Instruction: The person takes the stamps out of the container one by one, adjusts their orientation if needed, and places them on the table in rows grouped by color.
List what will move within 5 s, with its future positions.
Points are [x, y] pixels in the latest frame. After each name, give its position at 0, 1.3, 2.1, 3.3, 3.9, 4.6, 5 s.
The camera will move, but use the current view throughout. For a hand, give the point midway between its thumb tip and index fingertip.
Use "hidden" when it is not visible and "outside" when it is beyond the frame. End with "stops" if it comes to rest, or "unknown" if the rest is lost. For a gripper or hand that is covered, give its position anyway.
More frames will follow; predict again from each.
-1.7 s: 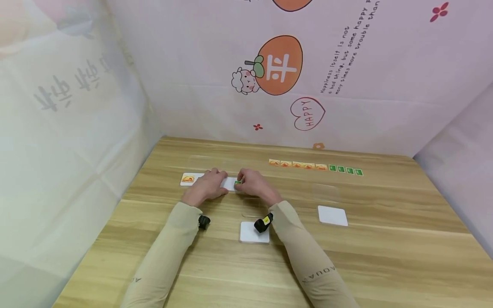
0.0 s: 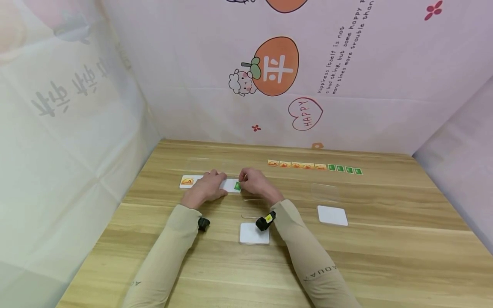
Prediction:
green stamp: [237, 186] [243, 183] [252, 175] [266, 169] [273, 167] [275, 167] [278, 166]
right hand: [245, 183] [250, 181] [260, 175] [274, 169] [281, 167] [283, 166] [286, 166]

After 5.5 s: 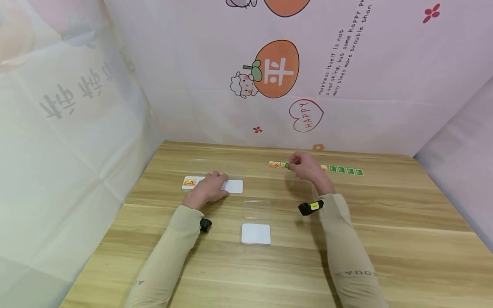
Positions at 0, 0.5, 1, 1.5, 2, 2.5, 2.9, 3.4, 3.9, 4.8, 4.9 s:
green stamp: [288, 166] [296, 164] [304, 166] [311, 170] [317, 168] [321, 166] [327, 166] [332, 167] [342, 168] [357, 170] [358, 170]
right hand: [295, 166] [303, 164] [312, 167] [319, 170] [324, 169] [329, 167] [335, 167] [340, 167] [349, 167] [363, 169] [365, 169]

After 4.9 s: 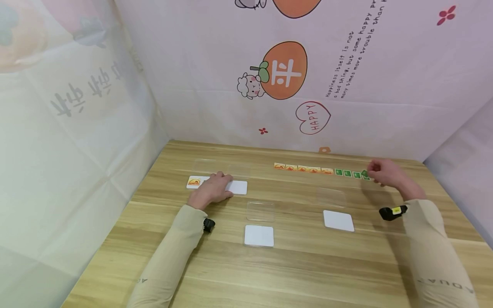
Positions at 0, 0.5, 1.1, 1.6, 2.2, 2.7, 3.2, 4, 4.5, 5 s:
green stamp: [365, 174] [369, 175] [374, 179] stops
right hand: [372, 173] [377, 174] [382, 176] [384, 177] [383, 177] [382, 176] [381, 175] [382, 174] [381, 170] [376, 166]

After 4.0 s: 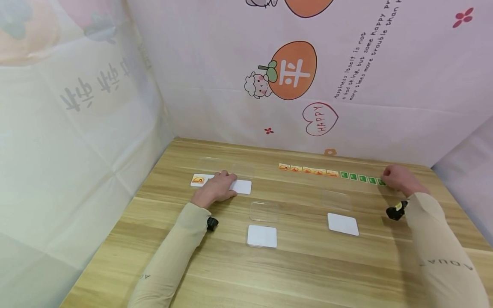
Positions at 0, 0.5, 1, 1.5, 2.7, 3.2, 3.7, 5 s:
left hand: [242, 186] [242, 186] [242, 186] [240, 183] [230, 174] [216, 173] [204, 176] [203, 178]
right hand: [389, 177] [388, 174] [384, 170] [372, 172] [323, 172] [304, 175] [288, 174] [249, 179]

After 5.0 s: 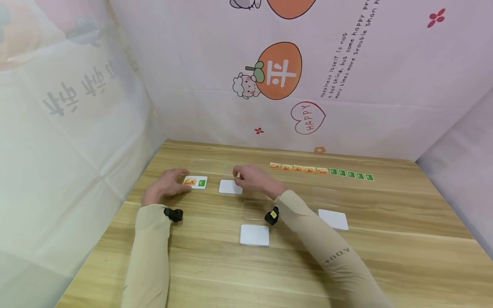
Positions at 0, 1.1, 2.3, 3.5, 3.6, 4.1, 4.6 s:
right hand: [239, 179] [217, 182] [201, 181] stops

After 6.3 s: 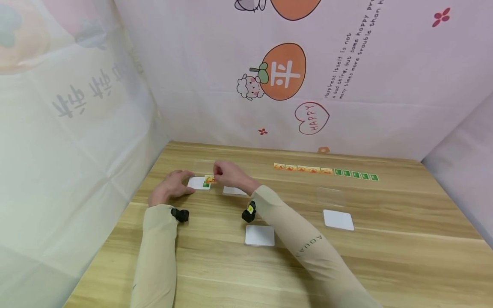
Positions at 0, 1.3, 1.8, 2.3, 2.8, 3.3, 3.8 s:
orange and yellow stamp: [210, 180] [228, 170] [233, 166] [240, 166] [246, 163] [252, 162] [256, 163]
right hand: [220, 177] [238, 169] [243, 166] [250, 164] [256, 162] [262, 160] [265, 161]

